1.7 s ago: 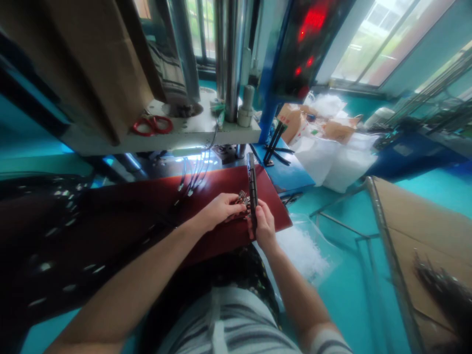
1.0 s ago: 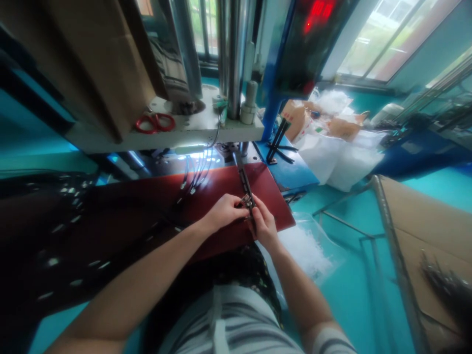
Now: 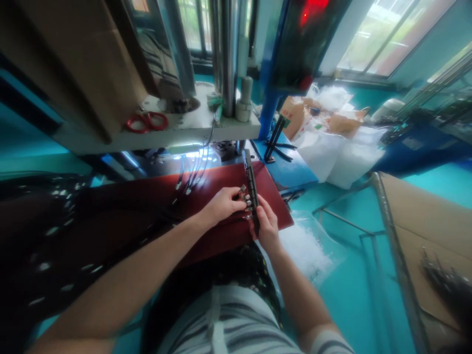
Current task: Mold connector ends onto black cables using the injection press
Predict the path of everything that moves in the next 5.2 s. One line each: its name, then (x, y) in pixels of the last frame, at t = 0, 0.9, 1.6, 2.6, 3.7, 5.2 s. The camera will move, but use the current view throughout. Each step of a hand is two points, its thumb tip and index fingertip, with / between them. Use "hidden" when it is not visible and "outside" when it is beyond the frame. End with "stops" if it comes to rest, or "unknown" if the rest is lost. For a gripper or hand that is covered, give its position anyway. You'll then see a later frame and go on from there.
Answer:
long dark metal fixture bar: (251, 192) (250, 191) (244, 191) (242, 192) (244, 193) (239, 193)
bunch of black cables: (236, 211) (231, 210) (228, 212) hidden (223, 205) (215, 204)
left hand: (248, 204)/(248, 203) (245, 194)/(241, 196) (245, 198)/(242, 199) unknown

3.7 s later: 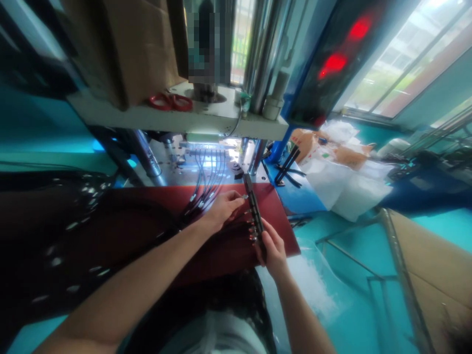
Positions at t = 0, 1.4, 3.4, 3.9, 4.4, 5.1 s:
long dark metal fixture bar: (255, 214) (250, 214) (240, 224) stops
long dark metal fixture bar: (206, 148) (206, 148) hidden hidden hidden (272, 170)
bunch of black cables: (202, 194) (202, 194) (207, 194) (205, 191) (224, 187) (249, 233)
left hand: (244, 199)/(241, 204) (241, 201)/(235, 205) (213, 167)/(216, 167) (210, 163)/(214, 161) (224, 164)/(234, 167) (260, 248)/(250, 261)

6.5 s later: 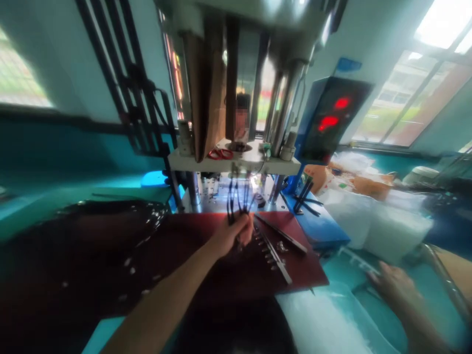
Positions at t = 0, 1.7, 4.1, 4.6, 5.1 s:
bunch of black cables: (239, 216) (128, 198) hidden hidden hidden
bunch of black cables: hidden (203, 243) (233, 194) (227, 202) (228, 204)
left hand: (249, 214)/(248, 228) (139, 180)/(132, 184) (231, 198)/(225, 204) (229, 188)/(232, 188) (224, 193)/(232, 191)
right hand: (366, 261)/(371, 266) (222, 255)/(223, 233) unknown

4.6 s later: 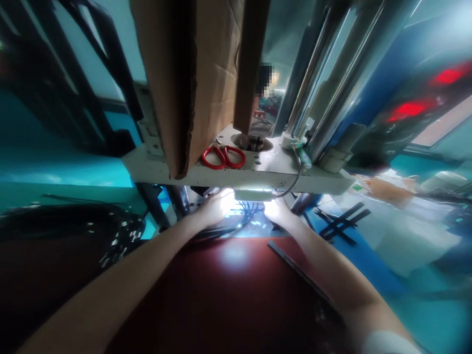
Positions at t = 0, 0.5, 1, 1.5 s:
left hand: (234, 204)/(238, 203) (226, 208)/(236, 204) (231, 210)/(243, 205) (225, 221)/(224, 226)
right hand: (264, 204)/(258, 202) (263, 209)/(262, 212) (260, 218)/(256, 217) (251, 213)/(250, 217)

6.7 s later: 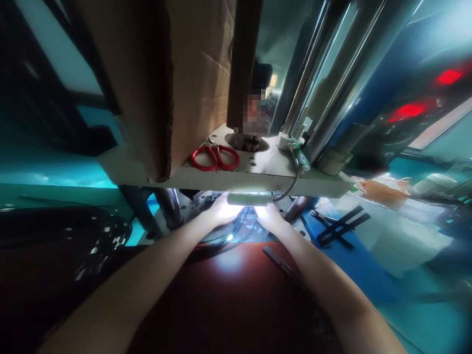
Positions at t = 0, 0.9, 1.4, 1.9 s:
left hand: (245, 203)/(249, 202) (252, 211)/(250, 201) (241, 204)/(241, 193) (237, 213)/(237, 196)

